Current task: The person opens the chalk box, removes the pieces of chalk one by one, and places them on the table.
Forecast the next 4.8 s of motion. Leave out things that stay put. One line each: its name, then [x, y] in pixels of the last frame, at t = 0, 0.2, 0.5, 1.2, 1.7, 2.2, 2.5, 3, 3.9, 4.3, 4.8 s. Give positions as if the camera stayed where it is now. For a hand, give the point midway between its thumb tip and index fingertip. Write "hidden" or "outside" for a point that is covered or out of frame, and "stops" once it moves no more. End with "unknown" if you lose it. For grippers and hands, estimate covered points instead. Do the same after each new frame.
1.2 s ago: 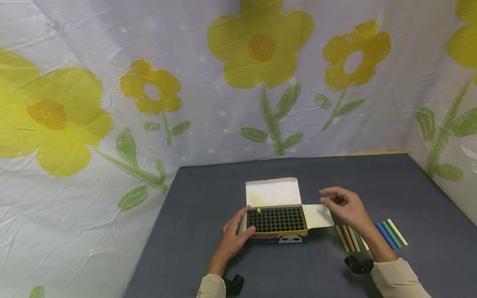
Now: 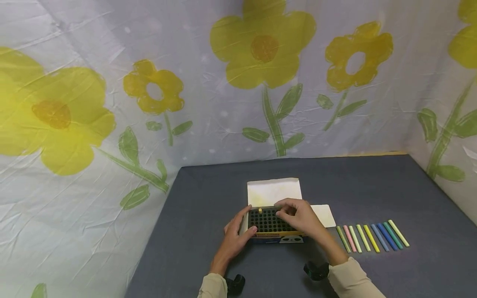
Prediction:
orange-yellow chalk stick: [260, 210] [260, 210] [260, 210] [260, 210] [259, 209] [258, 207] [259, 205] [262, 203] [286, 211] [310, 211] [339, 211]
right hand: [271, 210] [266, 211] [261, 211] [255, 212] [255, 211] [253, 209] [253, 204] [259, 197] [283, 199] [305, 199] [333, 199]

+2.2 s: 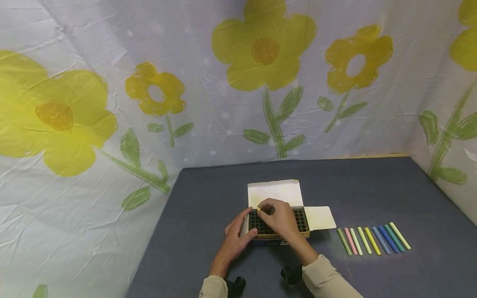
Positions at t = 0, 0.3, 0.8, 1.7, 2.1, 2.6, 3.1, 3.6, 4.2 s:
orange-yellow chalk stick: [259, 209] [260, 207] [263, 205] [287, 213] [311, 213] [340, 213] [378, 219] [404, 229] [407, 236]
right hand: [253, 210] [254, 206] [259, 199] [283, 201] [306, 201] [333, 201] [369, 207] [389, 216] [393, 223]

